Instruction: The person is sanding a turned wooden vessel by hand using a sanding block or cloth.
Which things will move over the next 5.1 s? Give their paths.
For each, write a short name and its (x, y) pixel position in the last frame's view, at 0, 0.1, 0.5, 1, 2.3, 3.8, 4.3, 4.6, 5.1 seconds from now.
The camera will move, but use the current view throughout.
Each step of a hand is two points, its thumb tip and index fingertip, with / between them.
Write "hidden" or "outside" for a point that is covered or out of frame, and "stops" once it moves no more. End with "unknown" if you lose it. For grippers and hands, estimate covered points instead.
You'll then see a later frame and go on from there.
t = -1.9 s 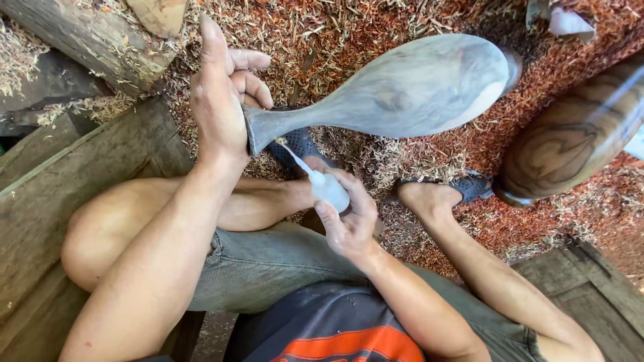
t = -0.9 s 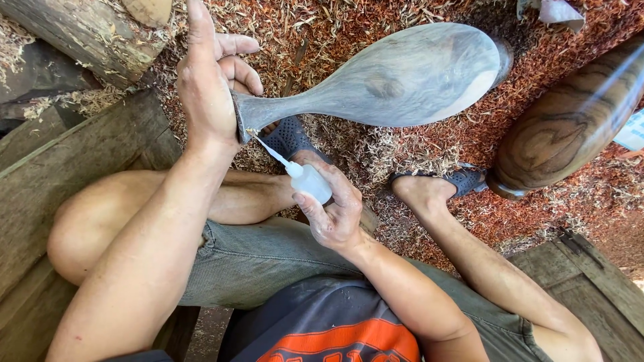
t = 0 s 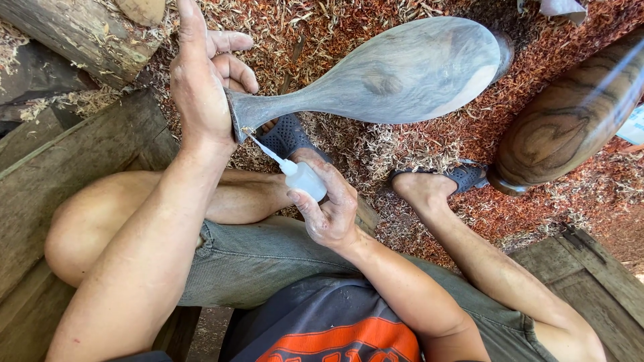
dusty grey wooden vase: (394, 74) (395, 75) (395, 75) (393, 78) (402, 89) (451, 134) (450, 135) (450, 135) (456, 134)
small white glue bottle with nozzle: (305, 181) (305, 181) (304, 180) (309, 176) (337, 172) (403, 238) (402, 241) (396, 229) (415, 228)
left hand: (172, 8)/(241, 41) (173, 8)/(242, 43) (176, 10)/(240, 42) (178, 17)/(238, 42) (220, 38)/(256, 46) (284, 141)/(330, 152) (275, 136)/(327, 150) (276, 135)/(327, 150) (285, 143)/(329, 151)
right hand: (289, 191)/(304, 159) (289, 191)/(304, 159) (291, 190)/(306, 158) (298, 188)/(311, 156) (321, 178)/(334, 154) (386, 240)/(415, 229) (387, 241)/(418, 229) (383, 233)/(409, 222) (399, 240)/(429, 214)

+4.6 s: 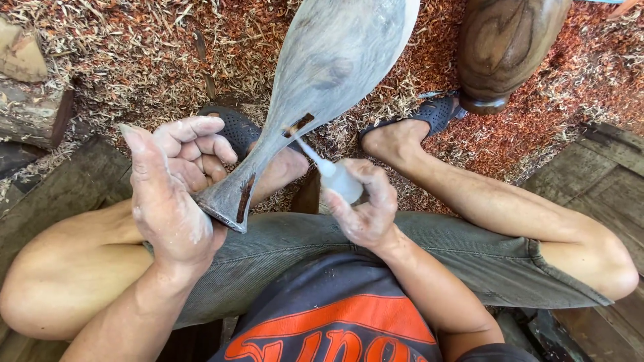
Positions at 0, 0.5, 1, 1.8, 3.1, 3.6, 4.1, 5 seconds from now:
dusty grey wooden vase: (330, 60) (325, 55) (302, 65) (300, 64) (307, 57) (278, 88) (352, 37) (339, 97)
small white glue bottle with nozzle: (340, 181) (348, 173) (332, 135) (281, 151) (290, 160) outside outside outside
left hand: (120, 140)/(214, 132) (128, 144)/(212, 132) (182, 160)/(235, 144) (196, 155)/(239, 141) (173, 148)/(231, 135) (178, 133)/(222, 122) (169, 118)/(214, 102) (259, 234)/(205, 162)
right hand: (329, 190)/(349, 169) (337, 191)/(357, 153) (326, 147)/(344, 113) (295, 155)/(293, 124) (300, 154)/(311, 147) outside outside outside

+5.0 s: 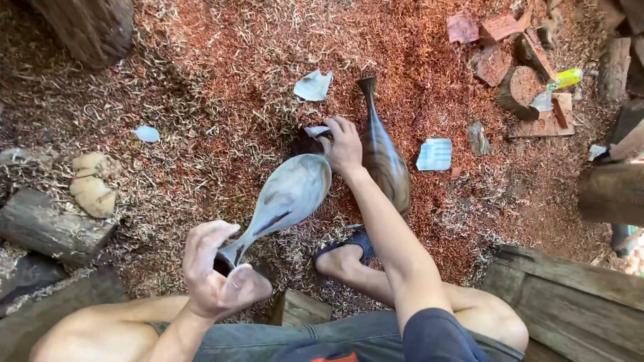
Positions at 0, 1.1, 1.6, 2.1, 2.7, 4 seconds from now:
dusty grey wooden vase: (286, 198) (267, 219) (262, 232) (266, 230) (264, 224) (326, 226)
worn grey sandpaper piece: (317, 132) (222, 270) (267, 234) (274, 266) (258, 266) (338, 273)
left hand: (251, 257)/(232, 226) (183, 287)/(195, 271) (244, 317)/(216, 284) (252, 330)/(219, 296) (250, 334)/(227, 295) (383, 348)/(381, 332)
right hand: (325, 138)/(327, 119) (238, 282)/(225, 269) (278, 251)/(270, 245) (303, 260)/(290, 250) (287, 293)/(258, 272) (389, 320)/(375, 304)

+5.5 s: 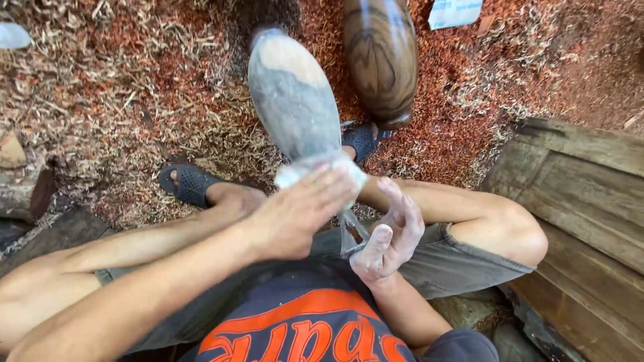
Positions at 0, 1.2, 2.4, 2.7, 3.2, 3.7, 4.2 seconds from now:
worn grey sandpaper piece: (320, 173) (329, 159) (315, 132) (307, 127) (337, 146) (344, 159) (334, 159)
left hand: (303, 196)/(342, 155) (323, 223)/(341, 171) (309, 191)/(342, 164) (305, 197)/(339, 162) (309, 208)/(350, 159) (303, 205)/(354, 162) (312, 201)/(347, 158)
right hand: (386, 229)/(408, 199) (399, 215)/(435, 185) (395, 213)/(432, 182) (398, 212)/(435, 181) (403, 214)/(439, 183) (397, 215)/(434, 182) (395, 212)/(436, 181)

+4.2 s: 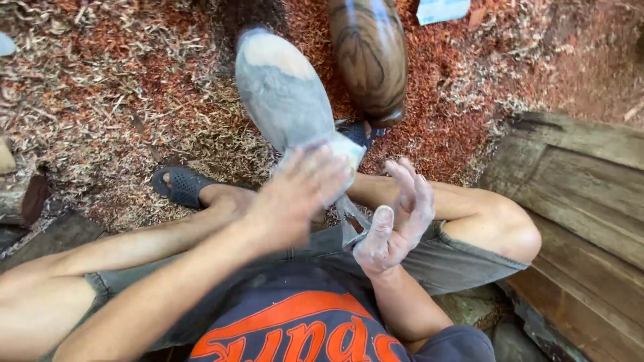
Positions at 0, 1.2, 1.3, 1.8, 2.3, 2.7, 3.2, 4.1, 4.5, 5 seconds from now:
worn grey sandpaper piece: (327, 159) (290, 111) (321, 147) (320, 157) (296, 116) (325, 175) (325, 160) (282, 119) (289, 132) (295, 183)
left hand: (307, 201)/(339, 157) (296, 190)/(328, 144) (313, 192)/(327, 139) (310, 201)/(321, 144) (292, 180)/(321, 134) (301, 198)/(334, 168) (284, 198)/(327, 147) (294, 191)/(321, 152) (301, 176)/(327, 140) (303, 207)/(323, 169)
right hand: (386, 209)/(426, 176) (397, 201)/(437, 169) (398, 201)/(439, 168) (382, 213)/(421, 178) (381, 219)/(417, 187) (379, 219)/(415, 186) (378, 217)/(412, 184) (386, 217)/(417, 184) (382, 214)/(414, 181) (366, 227)/(393, 194)

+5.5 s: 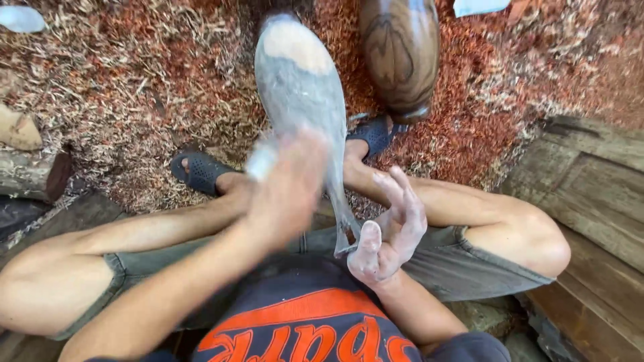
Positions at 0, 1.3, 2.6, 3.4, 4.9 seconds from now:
dusty grey wooden vase: (303, 99) (290, 103) (289, 104) (282, 109) (283, 103)
worn grey sandpaper piece: (277, 156) (293, 187) (290, 178) (268, 140) (266, 128)
left hand: (307, 186)/(321, 145) (313, 219)/(326, 179) (303, 219)/(329, 177) (291, 179)/(303, 142) (293, 172)/(304, 131)
right hand: (373, 227)/(413, 190) (362, 229)/(398, 189) (359, 228)/(395, 193) (357, 229)/(395, 192) (350, 236)/(389, 197)

